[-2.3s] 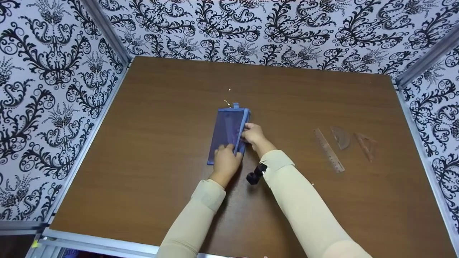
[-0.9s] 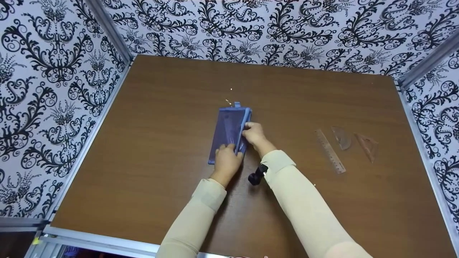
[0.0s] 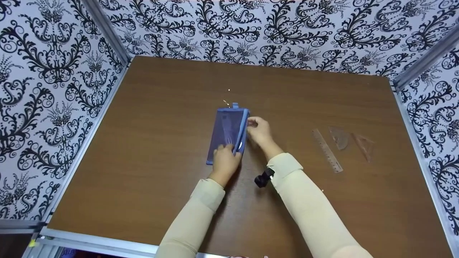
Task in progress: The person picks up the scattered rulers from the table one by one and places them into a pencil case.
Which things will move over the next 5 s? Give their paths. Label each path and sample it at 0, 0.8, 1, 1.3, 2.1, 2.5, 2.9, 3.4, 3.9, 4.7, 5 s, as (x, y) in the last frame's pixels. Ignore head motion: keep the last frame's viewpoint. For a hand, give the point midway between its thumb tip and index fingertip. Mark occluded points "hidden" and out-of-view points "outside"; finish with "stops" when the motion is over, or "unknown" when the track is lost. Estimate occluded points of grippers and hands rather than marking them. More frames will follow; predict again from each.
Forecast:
right hand: (249, 126) (258, 124) (261, 125) (267, 126) unknown

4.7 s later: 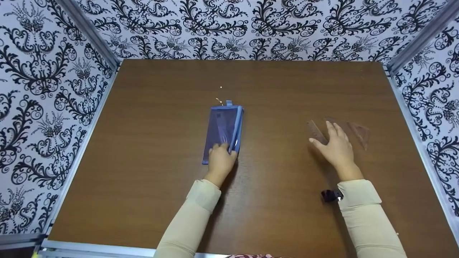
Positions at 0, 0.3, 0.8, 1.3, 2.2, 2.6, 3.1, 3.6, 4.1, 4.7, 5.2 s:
clear straight ruler: (317, 132) (317, 132) (317, 132) (317, 132) (317, 132) (321, 129) (320, 130) (321, 136) (322, 142) (322, 143) (316, 138)

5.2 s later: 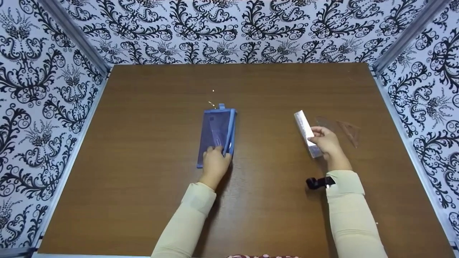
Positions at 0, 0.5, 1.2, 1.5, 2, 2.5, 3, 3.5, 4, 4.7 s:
clear straight ruler: (308, 134) (300, 132) (289, 129) (284, 130) (277, 129) (269, 130) (261, 133) (255, 136) (249, 138) (242, 137)
right hand: (310, 136) (303, 134) (293, 132) (288, 131) (280, 131) (271, 132) (263, 135) (258, 138) (251, 140) (244, 139)

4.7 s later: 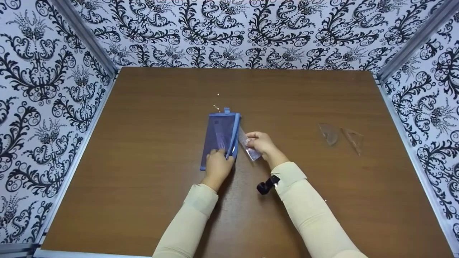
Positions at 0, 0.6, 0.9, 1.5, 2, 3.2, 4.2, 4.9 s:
clear straight ruler: (245, 141) (241, 143) (239, 144) (237, 145) (234, 145) (224, 138) stops
right hand: (248, 143) (241, 141) (239, 141) (236, 138) (236, 136) (231, 139) (230, 140) (233, 138)

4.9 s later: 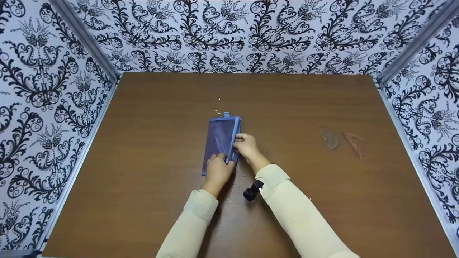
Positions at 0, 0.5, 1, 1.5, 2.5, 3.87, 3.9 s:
right hand: (235, 142) (241, 139) (246, 140) (249, 140) (267, 138) (307, 136) (308, 136)

